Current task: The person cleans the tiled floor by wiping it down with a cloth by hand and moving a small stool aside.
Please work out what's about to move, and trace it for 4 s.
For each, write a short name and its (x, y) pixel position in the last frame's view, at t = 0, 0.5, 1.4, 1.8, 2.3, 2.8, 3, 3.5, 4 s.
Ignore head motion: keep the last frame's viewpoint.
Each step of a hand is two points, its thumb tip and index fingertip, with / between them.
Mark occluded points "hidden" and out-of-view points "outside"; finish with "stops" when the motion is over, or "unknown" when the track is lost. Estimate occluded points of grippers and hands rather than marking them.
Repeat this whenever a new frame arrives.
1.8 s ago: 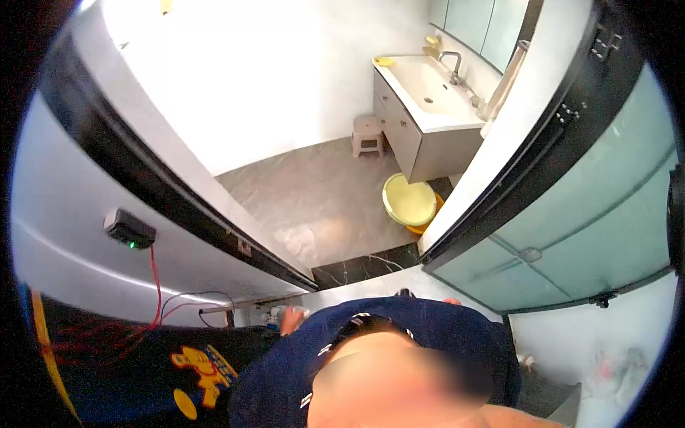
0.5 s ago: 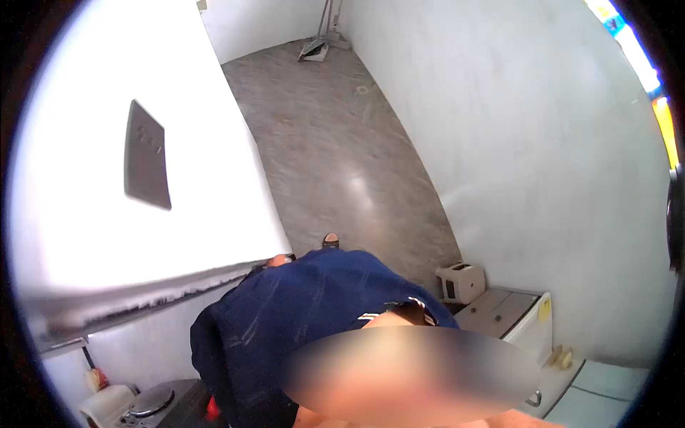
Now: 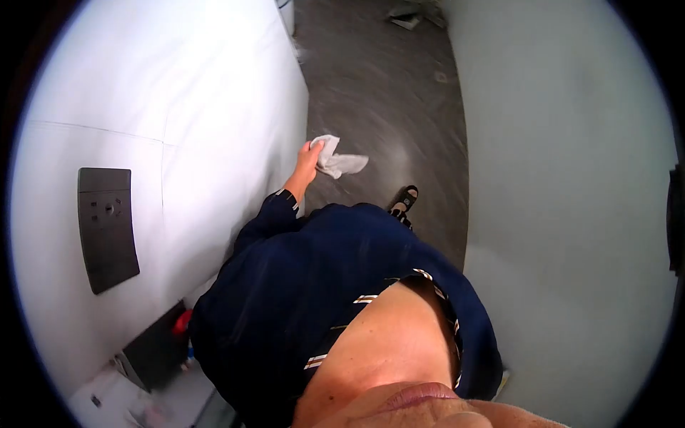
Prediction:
light gray cleaning cloth: (336, 158) (269, 228) (263, 192) hidden hidden hidden hidden hidden hidden
left hand: (320, 143)/(322, 144) (266, 222)/(262, 222) (255, 187)/(252, 194) (297, 219)/(296, 228) (336, 202)/(337, 213) (339, 200)/(340, 210) (336, 200)/(335, 210) (305, 217)/(303, 225) (289, 239)/(284, 245)
right hand: (429, 256)/(428, 259) (427, 256)/(426, 259) (348, 89)/(350, 92) (277, 39)/(284, 40) (242, 46)/(242, 47) (245, 35)/(247, 36) (253, 33)/(255, 34) (339, 64)/(342, 64) (400, 117)/(405, 116)

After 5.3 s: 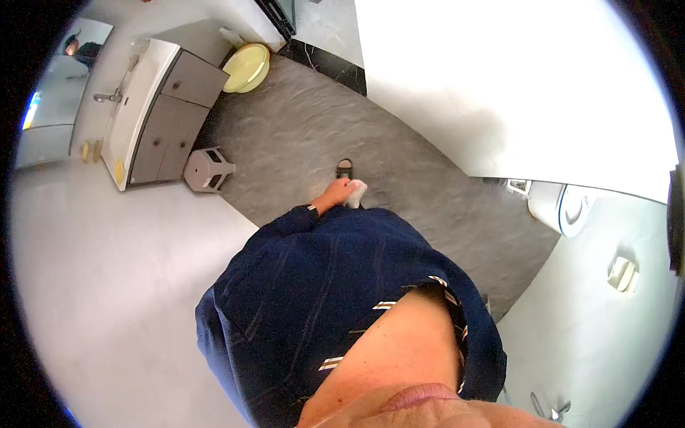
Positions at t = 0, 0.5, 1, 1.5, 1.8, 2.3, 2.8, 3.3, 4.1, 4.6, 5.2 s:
light gray cleaning cloth: (356, 193) (321, 119) (360, 110) (418, 131) (463, 167) (430, 246) (409, 258) (420, 249) (455, 306) (433, 287) (440, 305)
left hand: (357, 184)/(352, 187) (306, 108)/(315, 113) (357, 125)/(363, 120) (357, 156)/(370, 150) (363, 141)/(368, 140) (398, 146)/(398, 143) (417, 166)/(417, 164) (444, 163)/(441, 163) (464, 207)/(458, 205) (485, 198)/(481, 196) (485, 206)/(500, 210)
right hand: (441, 251)/(441, 257) (399, 172)/(399, 176) (399, 184)/(398, 187) (433, 133)/(427, 129) (466, 160)/(461, 152) (420, 251)/(417, 251) (397, 258)/(394, 257) (426, 252)/(424, 252) (456, 308)/(453, 305) (434, 300)/(431, 299) (447, 299)/(445, 307)

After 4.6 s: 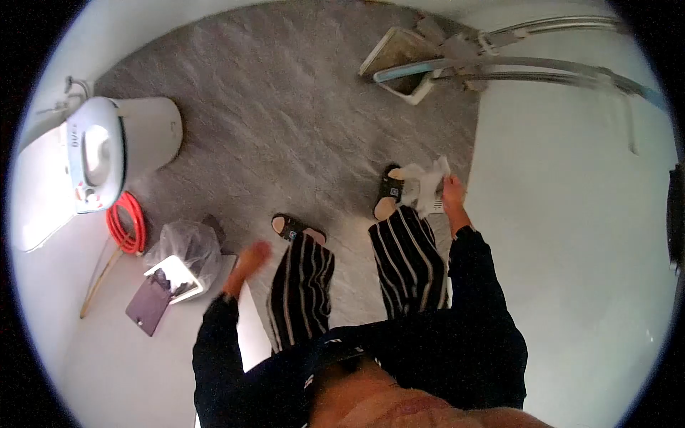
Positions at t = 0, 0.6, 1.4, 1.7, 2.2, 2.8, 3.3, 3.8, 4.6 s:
light gray cleaning cloth: (427, 186) (444, 139) (340, 79) (336, 149) (300, 146) (282, 66) (350, 23) (188, 65) (252, 148)
left hand: (266, 251)/(268, 250) (266, 195)/(248, 170) (266, 194)/(248, 172) (255, 171)/(248, 149) (248, 155)/(233, 134) (243, 179)/(221, 165) (251, 184)/(223, 177) (264, 186)/(235, 178) (265, 172)/(241, 166)
right hand: (445, 175)/(444, 176) (430, 128)/(443, 123) (342, 94)/(342, 80) (306, 151)/(300, 139) (306, 158)/(301, 147) (284, 79)/(288, 65) (331, 20)/(344, 12) (172, 79)/(170, 68) (263, 159)/(251, 156)

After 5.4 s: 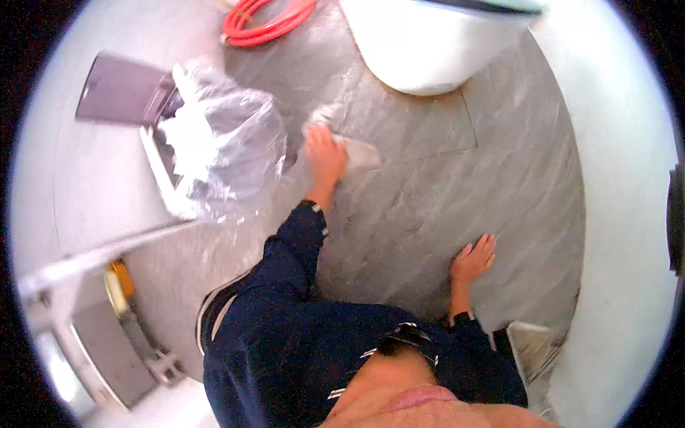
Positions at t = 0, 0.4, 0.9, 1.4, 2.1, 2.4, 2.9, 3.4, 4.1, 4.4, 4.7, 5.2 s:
light gray cleaning cloth: (348, 144) (319, 68) (415, 136) (558, 234) (530, 108) (338, 70) (573, 209) (568, 273) (579, 303) (581, 272) (590, 261) (591, 255)
left hand: (348, 141)/(329, 126) (320, 68)/(300, 66) (417, 129)/(407, 105) (552, 245)/(568, 230) (525, 110)/(530, 86) (353, 65)/(325, 55) (560, 223)/(578, 205) (527, 213)/(565, 198) (520, 212)/(564, 195) (520, 215)/(565, 201) (518, 208)/(562, 195) unknown
right hand: (477, 243)/(492, 234) (522, 195)/(537, 179) (531, 210)/(546, 197) (481, 309)/(489, 303) (514, 295)/(531, 292) (523, 301)/(537, 298) (560, 270)/(573, 268) (536, 274)/(554, 268) (576, 286)/(587, 288) (563, 260)/(576, 255) (572, 249)/(584, 243) (571, 247)/(584, 240)

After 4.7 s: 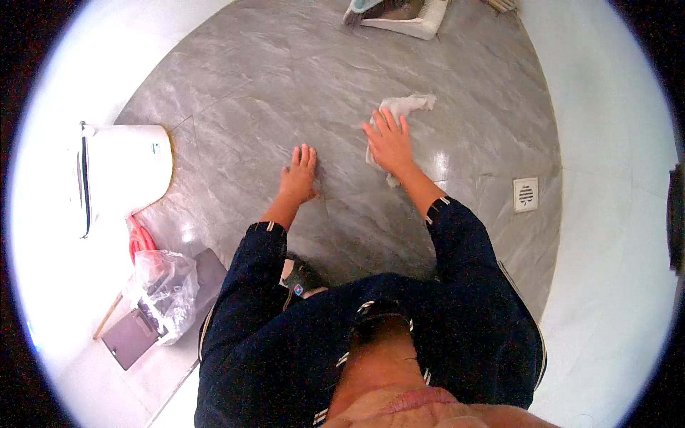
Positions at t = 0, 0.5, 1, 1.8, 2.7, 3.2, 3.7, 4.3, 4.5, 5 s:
light gray cleaning cloth: (401, 110) (396, 108) (419, 111) (534, 71) (514, 152) (472, 146) (469, 189) (257, 297) (264, 344) (255, 310)
right hand: (371, 140)/(366, 125) (372, 140)/(366, 123) (396, 143)/(399, 121) (506, 74)/(519, 66) (494, 149)/(505, 145) (433, 187)/(437, 156) (438, 211)/(440, 190) (269, 308)/(258, 303) (283, 356)/(277, 351) (278, 320)/(270, 313)

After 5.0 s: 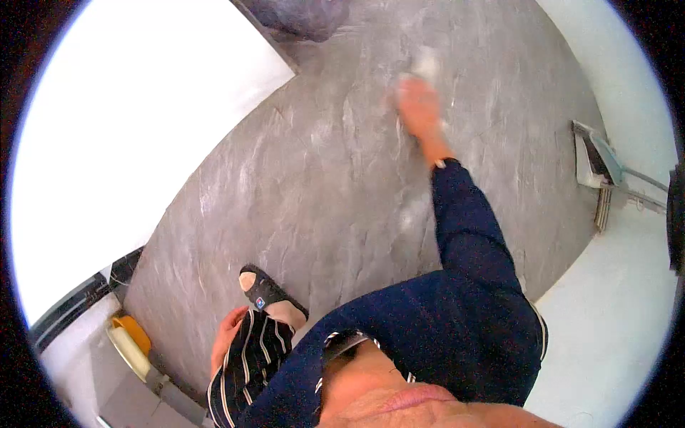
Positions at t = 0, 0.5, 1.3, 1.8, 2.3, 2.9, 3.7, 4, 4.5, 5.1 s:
light gray cleaning cloth: (425, 71) (448, 153) (485, 149) (483, 148) (490, 148) (502, 147) (502, 159) (503, 177) (502, 161) (298, 93)
left hand: (246, 317)/(246, 306) (247, 277)/(251, 262) (344, 46)/(323, 34) (358, 92)/(345, 71) (334, 134)/(340, 117) (313, 23)/(328, 2) outside outside (317, 182)/(325, 160) (261, 168)/(266, 130)
right hand: (413, 105)/(415, 92) (421, 168)/(429, 152) (456, 158)/(468, 143) (456, 157)/(468, 142) (459, 155)/(470, 140) (469, 153)/(481, 138) (471, 166)/(483, 152) (473, 181)/(484, 167) (469, 167)/(481, 153) (291, 130)/(286, 112)

